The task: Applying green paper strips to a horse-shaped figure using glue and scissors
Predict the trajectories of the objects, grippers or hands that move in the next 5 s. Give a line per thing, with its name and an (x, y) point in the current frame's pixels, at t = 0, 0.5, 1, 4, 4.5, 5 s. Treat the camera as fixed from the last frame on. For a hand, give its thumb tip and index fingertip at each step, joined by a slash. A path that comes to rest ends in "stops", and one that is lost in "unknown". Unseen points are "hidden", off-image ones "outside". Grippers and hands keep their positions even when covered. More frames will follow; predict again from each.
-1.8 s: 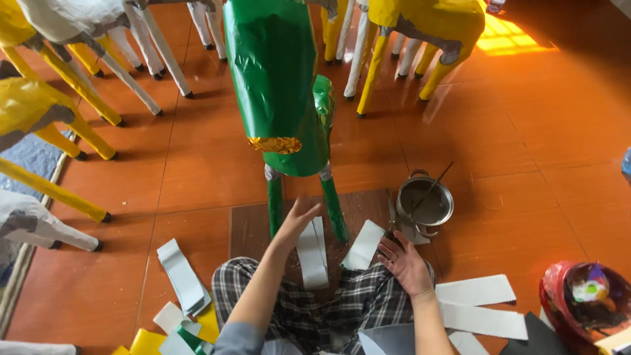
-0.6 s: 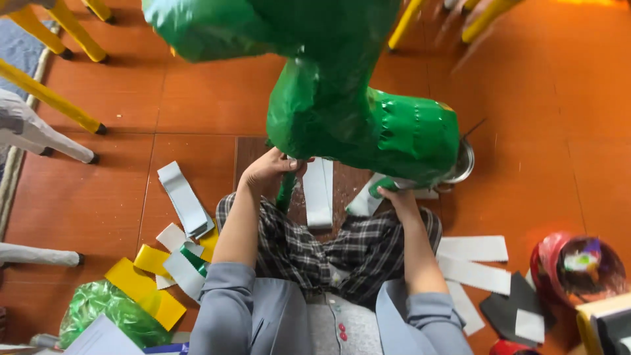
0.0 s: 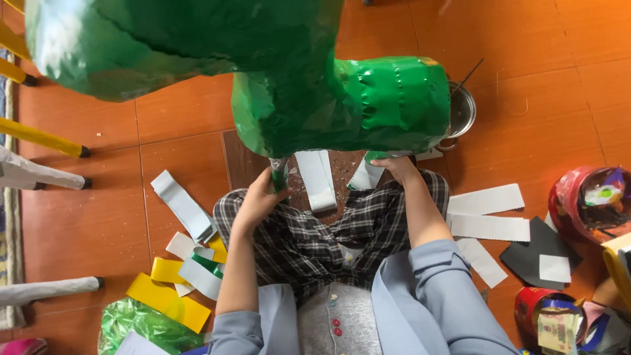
green paper horse figure: (315, 89) (310, 89) (353, 24) (255, 65) stops
folded bundle of grey-backed green strips: (202, 276) (202, 276) (202, 276) (199, 291) (207, 283) (210, 275)
left hand: (294, 193)/(284, 166) (285, 184)/(274, 164) (233, 136)/(198, 105) (207, 270)/(201, 265) (193, 278)/(201, 284) (204, 283)/(199, 277)
right hand: (360, 158)/(380, 140) (367, 157)/(372, 147) (335, 158)/(335, 144) unknown

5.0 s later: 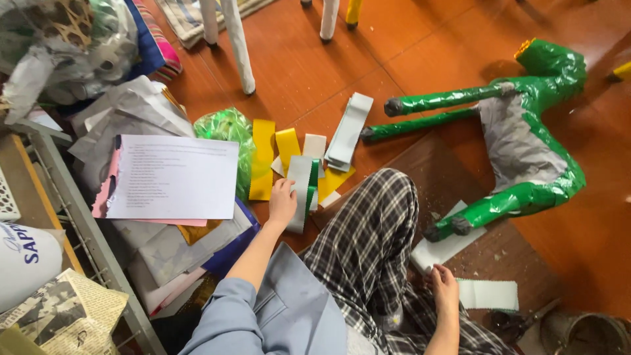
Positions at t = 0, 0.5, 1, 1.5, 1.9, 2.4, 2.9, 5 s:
folded bundle of grey-backed green strips: (300, 191) (299, 194) (303, 196) (292, 193) (306, 203) stops
left hand: (293, 190)/(294, 182) (296, 191)/(282, 181) (307, 197)/(293, 189) (297, 205)/(291, 192) (326, 187)/(326, 175) (405, 231)/(414, 232) (407, 231)/(413, 232) unknown
right hand: (434, 268)/(433, 264) (432, 269)/(430, 265) (425, 268)/(427, 263) (428, 272)/(430, 266) (456, 286)/(457, 290) (450, 285)/(452, 287) (425, 272)/(424, 279) unknown

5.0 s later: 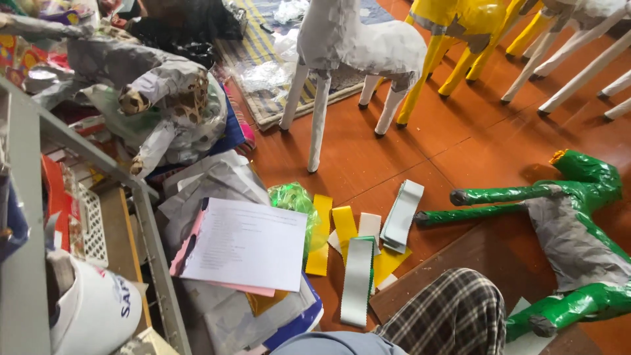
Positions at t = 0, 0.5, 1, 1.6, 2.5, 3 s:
single white-backed paper strip: hidden hidden hidden (534, 328) (515, 345) outside

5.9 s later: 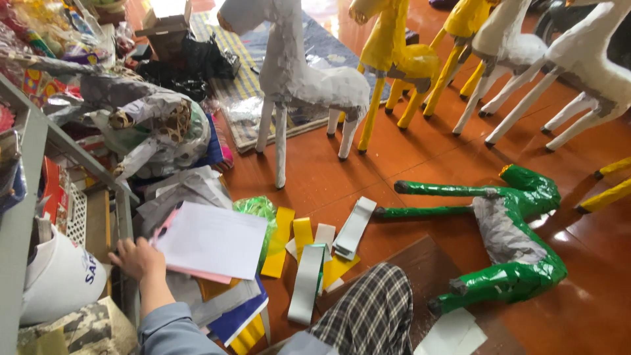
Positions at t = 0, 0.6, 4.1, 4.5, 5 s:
clipped printed sheets with pink backing: (210, 241) (315, 186) (201, 260) stops
left hand: (146, 245)/(145, 242) (272, 188)/(280, 185) (424, 323)/(432, 329) outside (424, 335)/(428, 324)

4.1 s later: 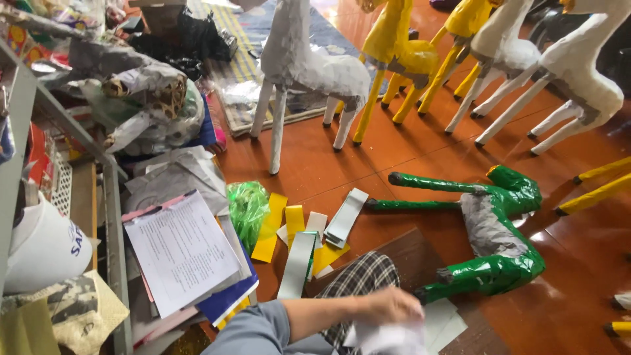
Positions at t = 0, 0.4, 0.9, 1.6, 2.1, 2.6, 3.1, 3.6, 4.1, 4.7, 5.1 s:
green paper horse figure: (495, 225) (495, 225) (495, 225) (495, 225) (495, 225) (507, 222) (457, 258) (446, 261) stops
crumpled white paper scrap: (389, 333) (394, 331) (400, 328) (407, 305) (390, 307) (392, 313) (387, 313) (408, 294) (431, 325) (423, 319) hidden
left hand: (412, 314)/(419, 320) outside (411, 326)/(415, 316) (413, 321)/(409, 311) (395, 312)/(383, 308) (393, 316)/(396, 304) (385, 327)/(386, 309) (392, 295)/(407, 286) (427, 332)/(434, 325) (417, 323)/(421, 319) (421, 323)/(431, 315)

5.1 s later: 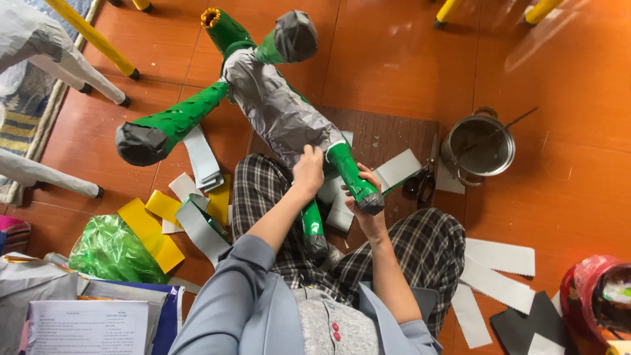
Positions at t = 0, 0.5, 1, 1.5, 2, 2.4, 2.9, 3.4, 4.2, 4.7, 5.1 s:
green paper horse figure: (278, 108) (280, 111) (274, 100) (278, 97) (275, 100) (277, 99) (277, 98) (269, 88) (248, 32) stops
single white-backed paper strip: (342, 209) (342, 209) (342, 209) (342, 209) (342, 209) (342, 209) (342, 209) (342, 209) (349, 197) (346, 162) (341, 156)
small glue brush: hidden hidden hidden hidden hidden hidden hidden hidden (451, 155) (469, 156) (436, 155)
left hand: (317, 170)/(317, 158) (322, 175)/(324, 173) (313, 153)/(321, 123) (321, 174)/(323, 129) (319, 147)/(327, 125) (314, 151)/(328, 125) (312, 144)/(325, 124) (284, 162)/(278, 142) (344, 212)/(327, 212) (335, 178)/(336, 167) (337, 167)/(329, 156)
right hand: (345, 201)/(360, 174) (349, 197)/(363, 172) (346, 196)/(361, 170) (349, 192)/(363, 167) (349, 194)/(359, 170) (351, 193)/(360, 170) (346, 195)/(359, 171) (319, 156)/(337, 132) (376, 205)/(372, 195) (458, 175)/(466, 162) (430, 169)/(427, 166)

